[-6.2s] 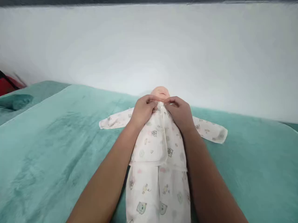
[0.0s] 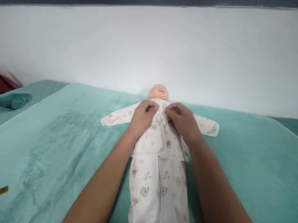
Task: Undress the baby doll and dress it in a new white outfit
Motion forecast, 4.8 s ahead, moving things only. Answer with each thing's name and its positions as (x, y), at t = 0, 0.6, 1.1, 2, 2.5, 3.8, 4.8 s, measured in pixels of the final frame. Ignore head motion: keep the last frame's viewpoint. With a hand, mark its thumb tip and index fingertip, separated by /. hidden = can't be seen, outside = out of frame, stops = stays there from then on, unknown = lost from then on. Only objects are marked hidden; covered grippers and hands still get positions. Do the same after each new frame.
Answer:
left hand: (157, 108)/(158, 109) (159, 123)/(160, 126) (160, 126)/(161, 129) (162, 123)/(162, 130) (162, 124)/(162, 131) (160, 128)/(162, 131) (162, 123)/(162, 127)
right hand: (166, 111)/(166, 112) (166, 132)/(171, 132) (167, 131)/(174, 136) (169, 122)/(169, 133) (166, 128)/(166, 125) (165, 127)/(165, 127) (167, 123)/(166, 126)

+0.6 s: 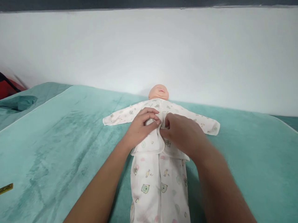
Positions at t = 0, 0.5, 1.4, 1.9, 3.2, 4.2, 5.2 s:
left hand: (159, 122)/(160, 124) (160, 125)/(161, 128) (162, 122)/(162, 129) (162, 123)/(162, 130) (160, 127)/(163, 130) (162, 122)/(162, 126) (134, 154)/(137, 147)
right hand: (167, 131)/(171, 131) (167, 130)/(174, 135) (169, 121)/(169, 132) (166, 127)/(166, 124) (165, 125)/(165, 126) (167, 122)/(166, 125) (181, 150)/(181, 157)

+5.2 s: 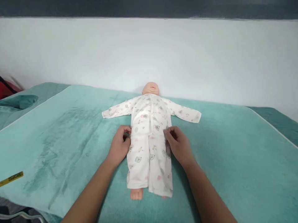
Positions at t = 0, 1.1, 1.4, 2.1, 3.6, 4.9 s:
left hand: (129, 138)/(132, 132) (130, 139)/(131, 139) (110, 123)/(107, 114) (108, 114)/(106, 106) (106, 118)/(103, 114) (98, 117)/(100, 109)
right hand: (166, 131)/(167, 137) (170, 148)/(169, 149) (192, 126)/(195, 125) (198, 107)/(198, 107) (180, 114)/(185, 109) (183, 147)/(188, 137)

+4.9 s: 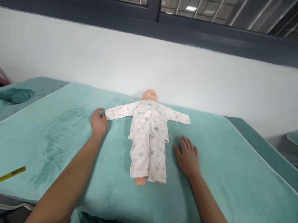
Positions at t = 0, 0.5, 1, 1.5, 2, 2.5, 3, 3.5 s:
left hand: (102, 117)/(104, 110) (128, 167)/(132, 160) (136, 182)/(139, 169) (133, 181)/(136, 171) (127, 183)/(135, 178) (131, 181)/(136, 170) (129, 181)/(136, 175) (134, 189)/(136, 182)
right hand: (176, 146)/(180, 139) (157, 189)/(164, 178) (162, 192)/(164, 195) (143, 174)/(141, 175) (140, 189)/(136, 193) (150, 180)/(154, 166) (161, 182)/(155, 167) (166, 186)/(167, 176)

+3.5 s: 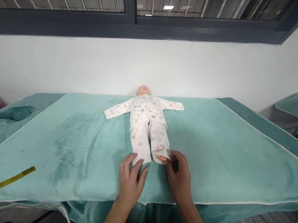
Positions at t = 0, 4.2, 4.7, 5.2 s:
white outfit with teal print: hidden (190, 132) (183, 132) (197, 127)
right hand: (170, 161)/(170, 153) (196, 135)/(188, 131) (192, 144)/(191, 131) (182, 171)/(181, 156)

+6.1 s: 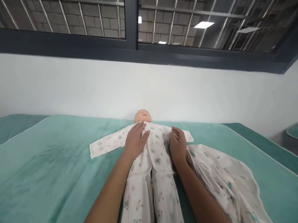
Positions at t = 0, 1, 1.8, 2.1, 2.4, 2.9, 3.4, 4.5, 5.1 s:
left hand: (148, 131)/(147, 125) (145, 128)/(146, 122) (141, 129)/(144, 122) (141, 129)/(144, 123) (142, 130)/(145, 124) (142, 131)/(146, 123) (142, 131)/(147, 126) (146, 132)/(147, 133) (146, 132)/(150, 133)
right hand: (172, 132)/(172, 128) (148, 127)/(147, 125) (146, 128)/(148, 126) (145, 128)/(149, 130) (147, 127)/(149, 130) (147, 125)/(146, 127) (151, 123)/(152, 125) (151, 137)/(152, 136) (152, 136)/(152, 135)

